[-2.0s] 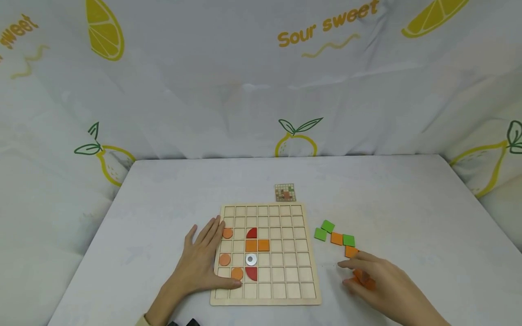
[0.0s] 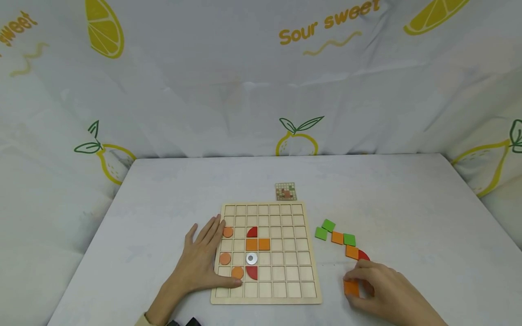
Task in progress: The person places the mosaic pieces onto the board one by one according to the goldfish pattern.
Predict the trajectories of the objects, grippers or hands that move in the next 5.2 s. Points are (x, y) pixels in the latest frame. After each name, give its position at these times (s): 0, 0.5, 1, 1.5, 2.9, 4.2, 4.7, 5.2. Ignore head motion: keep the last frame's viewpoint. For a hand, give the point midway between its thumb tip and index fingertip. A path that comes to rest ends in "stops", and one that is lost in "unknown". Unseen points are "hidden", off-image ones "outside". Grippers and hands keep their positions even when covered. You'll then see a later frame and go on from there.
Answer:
orange square tile: (352, 288) (344, 283) (333, 276) (323, 272) (266, 261) stops
right hand: (354, 293) (345, 287) (337, 282) (326, 278) (268, 265) (266, 261) (266, 261) (272, 260)

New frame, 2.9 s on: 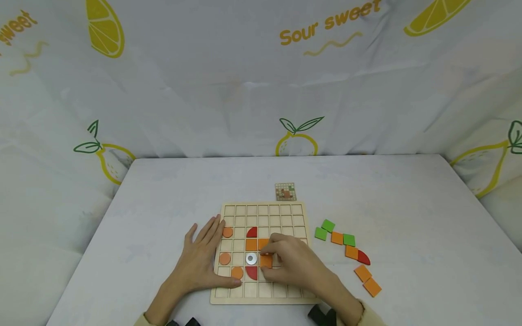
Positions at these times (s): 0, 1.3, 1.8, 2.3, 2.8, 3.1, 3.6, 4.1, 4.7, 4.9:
right hand: (268, 265) (266, 261) (266, 261) (272, 260) (288, 254) (302, 250) (328, 242) (337, 240) (339, 243) (339, 244)

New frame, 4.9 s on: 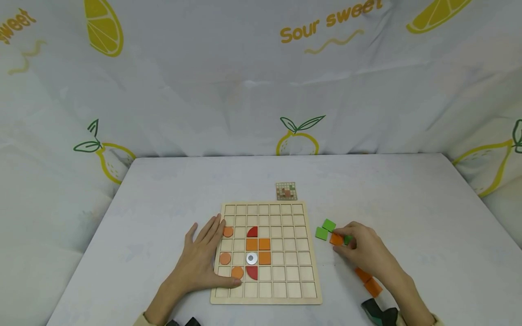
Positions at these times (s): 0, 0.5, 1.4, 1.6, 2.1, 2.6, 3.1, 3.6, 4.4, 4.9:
orange square tile: (337, 240) (335, 242) (328, 244) (323, 246) (308, 254) (289, 261) (270, 271) (265, 274) stops
right hand: (340, 244) (339, 246) (331, 248) (327, 250) (311, 257) (292, 264) (274, 275) (267, 277) stops

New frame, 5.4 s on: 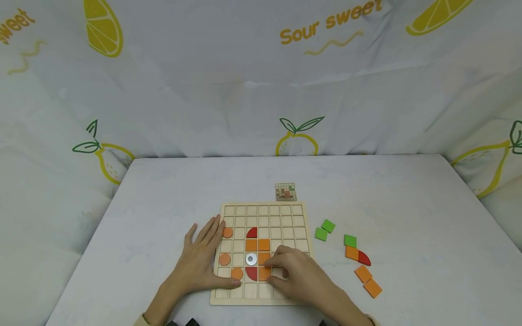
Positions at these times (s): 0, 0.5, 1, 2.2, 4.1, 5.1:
orange square tile: (363, 273) (363, 273) (363, 273) (363, 274) (310, 256) (280, 245)
right hand: (270, 276) (294, 273) (344, 275) (367, 277) (316, 259) (286, 246)

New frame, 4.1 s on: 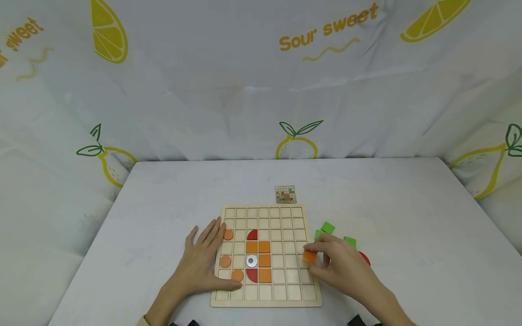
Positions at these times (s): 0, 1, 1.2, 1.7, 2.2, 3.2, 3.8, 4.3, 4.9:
orange square tile: (309, 257) (280, 246) stops
right hand: (315, 260) (286, 247) (283, 247) (281, 249) (281, 249) (287, 248) (312, 252) (339, 253) (349, 258)

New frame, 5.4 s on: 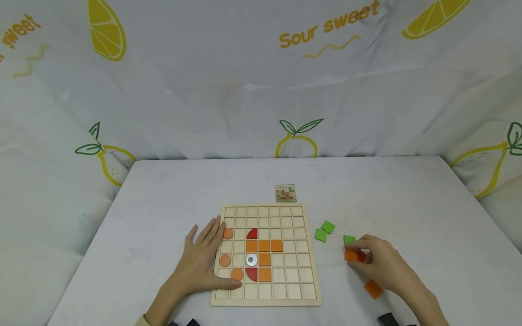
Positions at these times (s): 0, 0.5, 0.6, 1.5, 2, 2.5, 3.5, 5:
orange square tile: (351, 255) (349, 256) (348, 256) (332, 253) (314, 256) (296, 260) (280, 262) (278, 260)
right hand: (353, 260) (351, 260) (351, 261) (332, 259) (314, 262) (298, 263) (281, 268) (282, 265)

